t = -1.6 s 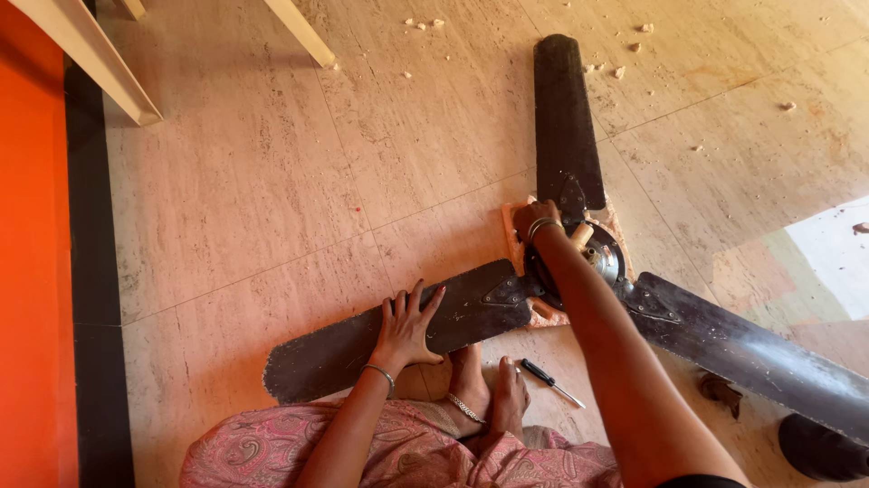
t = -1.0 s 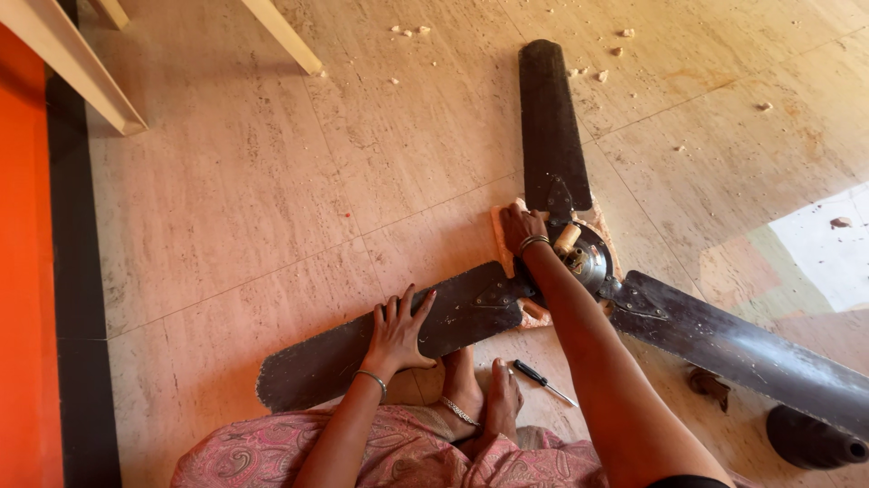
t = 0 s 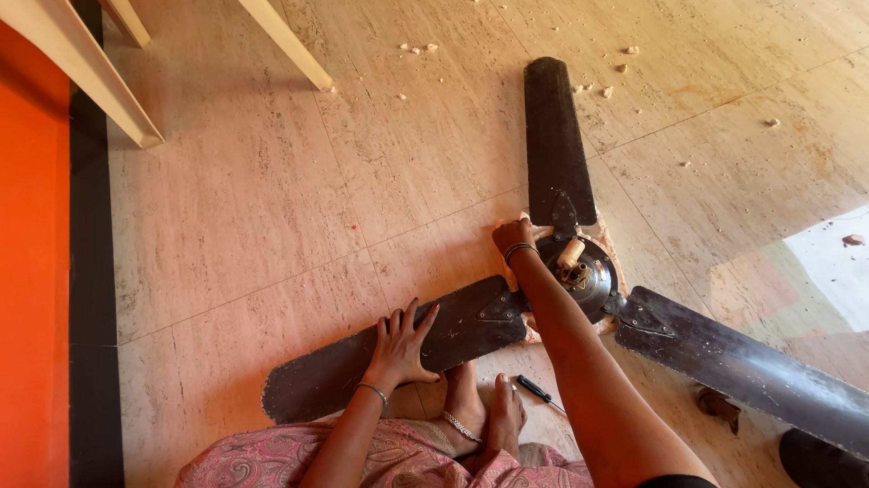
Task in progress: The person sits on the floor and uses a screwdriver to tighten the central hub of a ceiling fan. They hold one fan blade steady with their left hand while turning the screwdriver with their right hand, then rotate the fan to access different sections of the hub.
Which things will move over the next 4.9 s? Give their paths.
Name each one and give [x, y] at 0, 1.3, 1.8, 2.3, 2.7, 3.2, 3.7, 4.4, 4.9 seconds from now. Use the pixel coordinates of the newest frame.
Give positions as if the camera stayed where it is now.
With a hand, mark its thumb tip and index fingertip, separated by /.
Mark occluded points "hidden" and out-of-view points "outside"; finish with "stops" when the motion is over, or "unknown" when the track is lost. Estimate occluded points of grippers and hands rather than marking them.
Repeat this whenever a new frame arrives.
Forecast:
single black fan blade: [395, 348] [389, 308] [388, 316] [384, 316] [375, 324] [375, 309] [377, 307] [381, 318] [369, 309]
black ceiling fan motor with two blades: [572, 277] [586, 288] [586, 288] [601, 272] [602, 261] [604, 262] [635, 294] stops
square foam packing block: [561, 281] [577, 295] [577, 295] [590, 276] [589, 265] [589, 267] [616, 301] stops
left hand: [433, 384]/[434, 303] [437, 329]/[418, 259] [440, 335]/[422, 265] [436, 334]/[421, 264] [429, 335]/[414, 265] [423, 322]/[391, 261] [423, 321]/[392, 258] [429, 331]/[404, 266] [415, 320]/[378, 262]
right hand: [506, 235]/[504, 225] [583, 418]/[587, 408] [685, 354]/[672, 353] [738, 323]/[744, 318] [726, 313]/[708, 311] [574, 327]/[582, 308] [695, 346]/[679, 328] [666, 356]/[677, 336] [666, 353]/[673, 335]

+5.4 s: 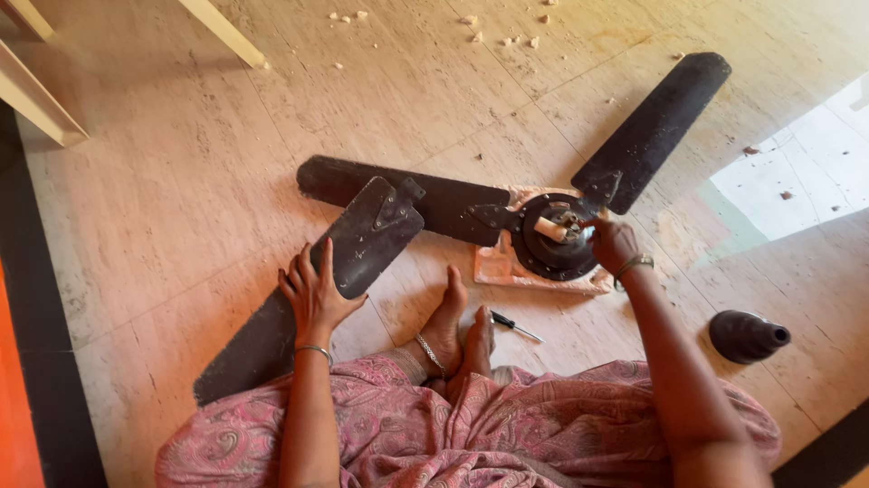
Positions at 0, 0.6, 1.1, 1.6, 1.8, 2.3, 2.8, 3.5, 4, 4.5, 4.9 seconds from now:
single black fan blade: [314, 287] [328, 299] [325, 301] [339, 292] [345, 288] [355, 292] [359, 310] [368, 308] stops
black ceiling fan motor with two blades: [558, 236] [558, 236] [558, 236] [558, 236] [558, 236] [560, 233] [550, 240] [530, 229] stops
square foam packing block: [543, 247] [543, 247] [543, 247] [543, 247] [543, 247] [546, 243] [541, 247] [525, 228] stops
left hand: [365, 295]/[326, 236] [376, 307]/[335, 251] [374, 308]/[331, 254] [387, 306]/[355, 247] [395, 303]/[368, 237] [407, 306]/[382, 241] [407, 322]/[388, 262] [414, 328]/[402, 262] [410, 328]/[407, 265] stops
right hand: [595, 235]/[579, 228] [491, 164]/[480, 156] [500, 170]/[497, 169] [639, 199]/[625, 206] [634, 262]/[627, 272] [599, 265]/[619, 273] [551, 285]/[565, 306] [497, 296]/[495, 300] [512, 283]/[502, 280] [518, 272]/[512, 283] [522, 288]/[518, 288]

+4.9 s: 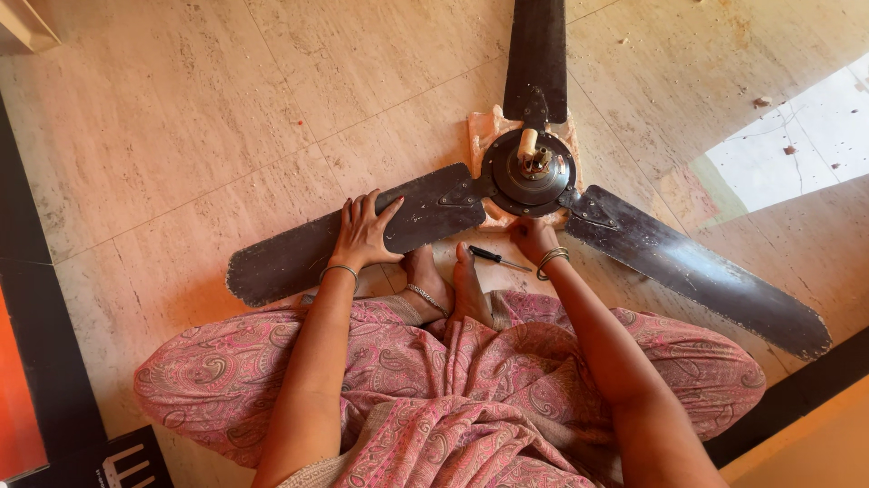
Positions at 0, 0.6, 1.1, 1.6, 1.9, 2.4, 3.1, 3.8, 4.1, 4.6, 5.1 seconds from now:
right hand: [513, 232]/[509, 232] [507, 229]/[507, 222] [502, 191]/[500, 186] [495, 188]/[495, 185] [491, 193]/[491, 190] [487, 201]/[494, 193] [492, 198]/[493, 188] [490, 192]/[495, 189] [493, 192]/[492, 186] [492, 193]/[498, 193] [502, 185]/[503, 183]

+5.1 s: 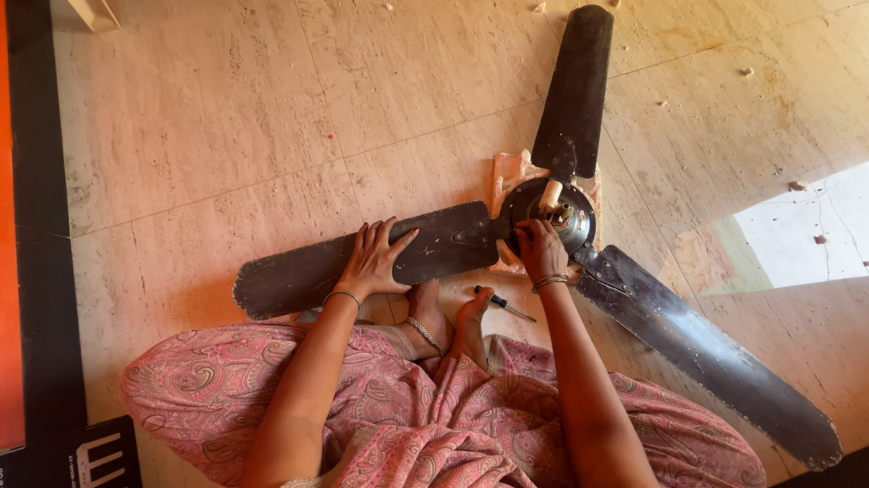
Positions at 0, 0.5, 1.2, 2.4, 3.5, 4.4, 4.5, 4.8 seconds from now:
right hand: [519, 230]/[521, 228] [523, 232]/[524, 226] [510, 236]/[514, 234] [508, 233]/[516, 232] [508, 235]/[515, 232] [506, 233]/[523, 224] [513, 241]/[524, 237] [533, 344]/[555, 340]

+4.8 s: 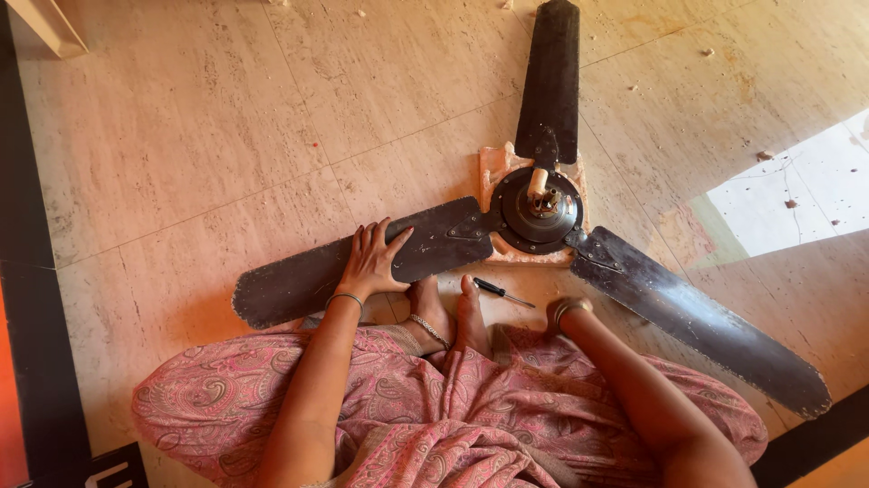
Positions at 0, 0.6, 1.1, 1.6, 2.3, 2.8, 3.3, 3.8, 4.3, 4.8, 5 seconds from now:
right hand: [534, 330]/[555, 325] [507, 321]/[518, 305] [504, 238]/[505, 243] [496, 208]/[497, 207] stops

